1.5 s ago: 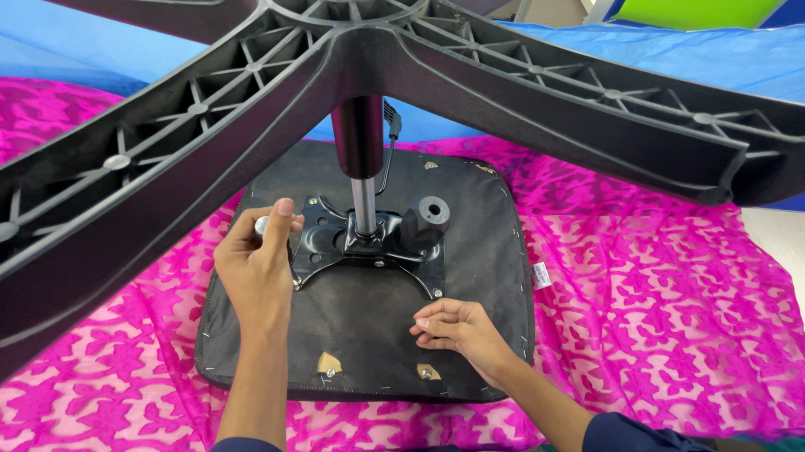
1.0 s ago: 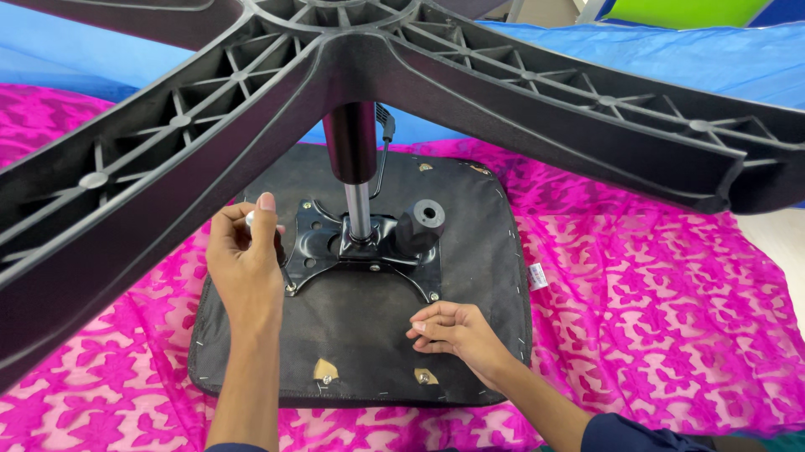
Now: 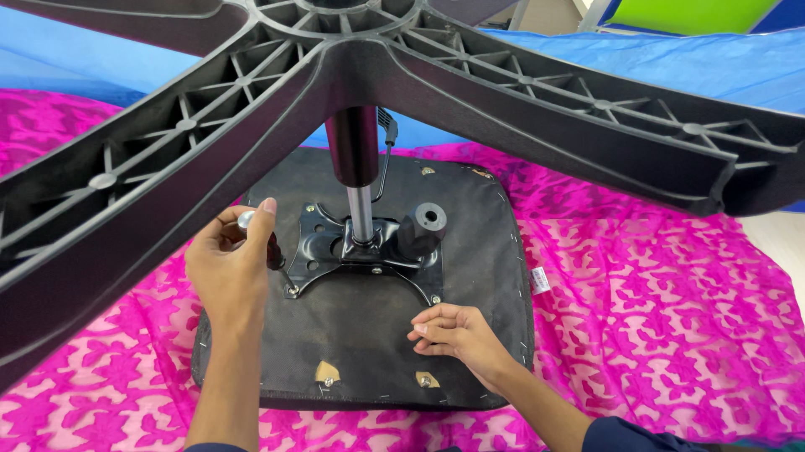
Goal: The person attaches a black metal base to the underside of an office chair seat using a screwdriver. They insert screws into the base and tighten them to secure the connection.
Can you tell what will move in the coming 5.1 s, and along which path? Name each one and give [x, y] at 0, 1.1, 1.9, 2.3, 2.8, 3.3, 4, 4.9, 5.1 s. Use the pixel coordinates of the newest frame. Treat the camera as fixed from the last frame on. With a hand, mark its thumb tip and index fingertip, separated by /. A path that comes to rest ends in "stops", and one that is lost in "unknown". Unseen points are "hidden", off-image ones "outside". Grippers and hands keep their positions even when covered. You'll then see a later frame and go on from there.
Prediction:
red and black screwdriver: [270, 251] [280, 249] [274, 251] [269, 250] [281, 252] [271, 251] [251, 239] hidden hidden
left hand: [267, 207]/[263, 218] [273, 218]/[275, 202] [262, 220]/[269, 197] [259, 227]/[259, 197] [290, 222]/[280, 207] [256, 221]/[260, 199] [258, 227]/[268, 210] [258, 232]/[271, 240] [264, 234]/[276, 239]

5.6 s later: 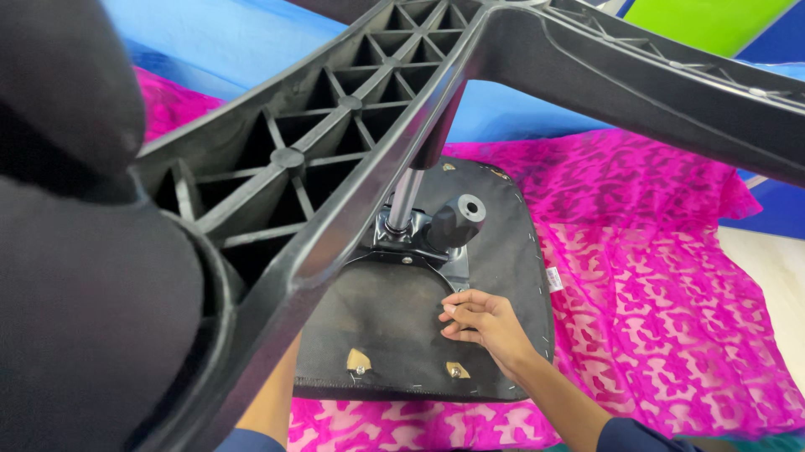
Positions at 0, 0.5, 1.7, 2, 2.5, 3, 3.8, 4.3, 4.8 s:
left hand: [320, 211]/[322, 213] [342, 197]/[341, 186] [318, 205]/[324, 212] [334, 202]/[340, 220] [340, 202]/[350, 190] [380, 209]/[368, 201] [367, 210]/[355, 197] [312, 202]/[307, 183] [349, 200]/[332, 179]
right hand: [454, 308]/[444, 305] [454, 309]/[444, 304] [446, 303]/[434, 322] [444, 306]/[430, 330] [450, 305]/[452, 335] [440, 308]/[474, 324] [427, 298]/[458, 321] [425, 304]/[431, 322] [429, 299]/[423, 312]

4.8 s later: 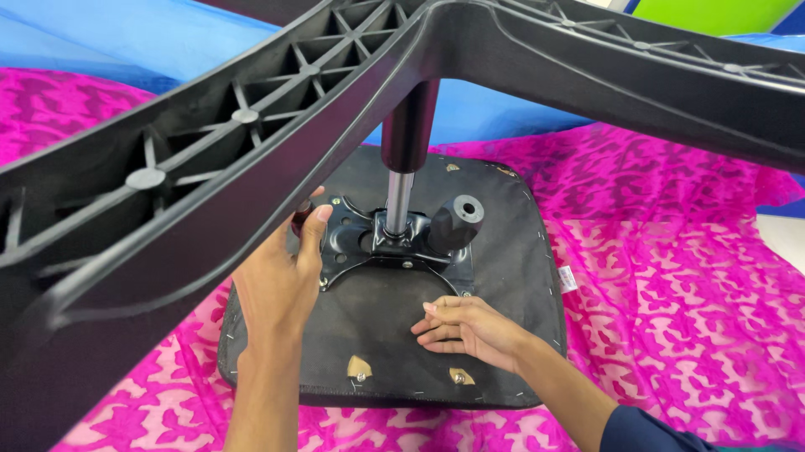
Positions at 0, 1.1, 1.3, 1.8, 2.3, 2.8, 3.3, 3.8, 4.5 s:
red and black screwdriver: [302, 223] hidden hidden [296, 245] [306, 244] [309, 244] [312, 244] [323, 231] [313, 239]
left hand: [332, 210]/[315, 190] [312, 227]/[308, 227] [311, 226]/[298, 218] [315, 219]/[300, 211] [332, 212]/[319, 200] [321, 219]/[319, 211] [339, 212]/[330, 225] [309, 217]/[309, 212] [295, 231]/[311, 233]

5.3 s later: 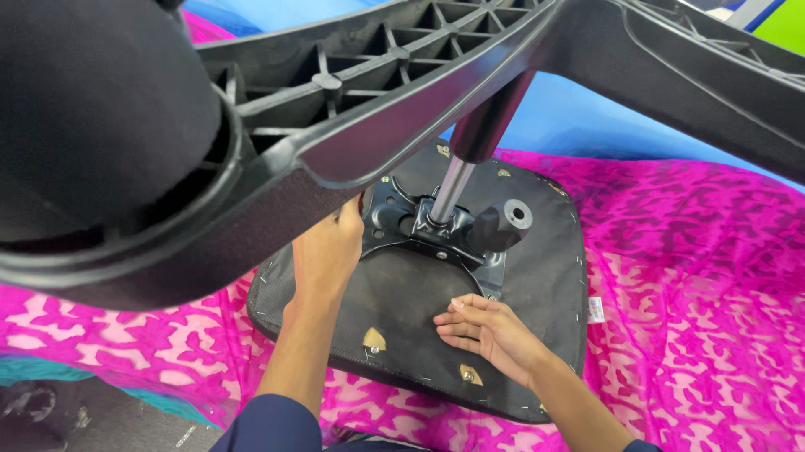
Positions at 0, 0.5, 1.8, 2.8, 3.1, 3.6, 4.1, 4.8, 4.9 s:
red and black screwdriver: [361, 205] [334, 203] [370, 206] [329, 206] [343, 211] [342, 211] stops
left hand: [353, 193]/[359, 191] [355, 185]/[352, 187] [377, 179]/[395, 163] [342, 186]/[353, 167] [374, 203]/[367, 175] [353, 199]/[363, 168] [364, 193]/[363, 171] [371, 193]/[364, 174] [369, 190]/[363, 171]

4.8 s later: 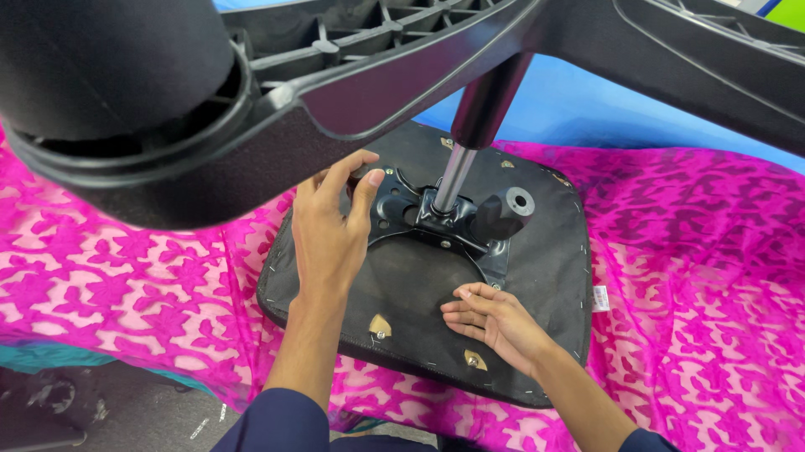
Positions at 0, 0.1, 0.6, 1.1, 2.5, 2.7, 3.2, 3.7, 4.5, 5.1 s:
left hand: [378, 176]/[371, 159] [376, 173]/[370, 156] [352, 165]/[353, 164] [342, 171]/[349, 171] [375, 167]/[380, 145] [376, 162]/[386, 145] [383, 161]/[388, 149] [343, 167]/[348, 175] [357, 160]/[354, 153] [374, 155]/[368, 145]

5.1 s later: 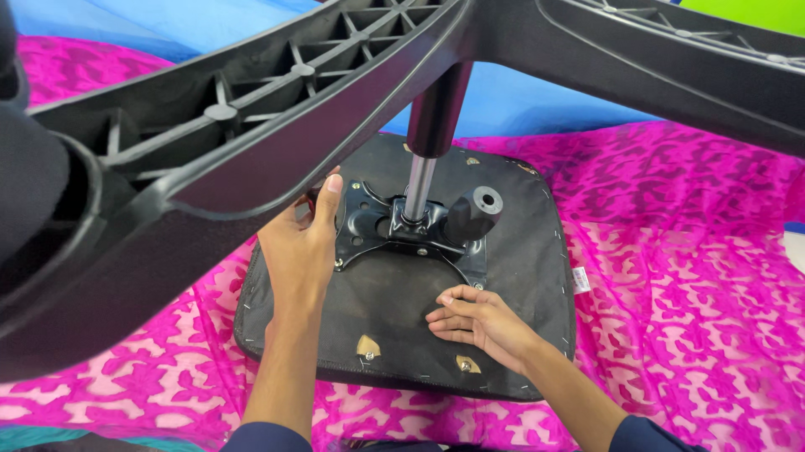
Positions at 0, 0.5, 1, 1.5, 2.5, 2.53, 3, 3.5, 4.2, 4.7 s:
red and black screwdriver: [316, 205] [327, 209] [333, 210] [331, 219] [342, 214] [343, 215] [342, 214] [344, 218] [319, 219] [324, 223]
left hand: [336, 180]/[329, 169] [321, 179]/[321, 174] [363, 193]/[354, 175] [335, 189]/[336, 169] [376, 200]/[358, 180] [376, 200]/[359, 179] [360, 192]/[366, 170] [343, 189]/[347, 160] [306, 197]/[321, 168] [333, 201]/[328, 174]

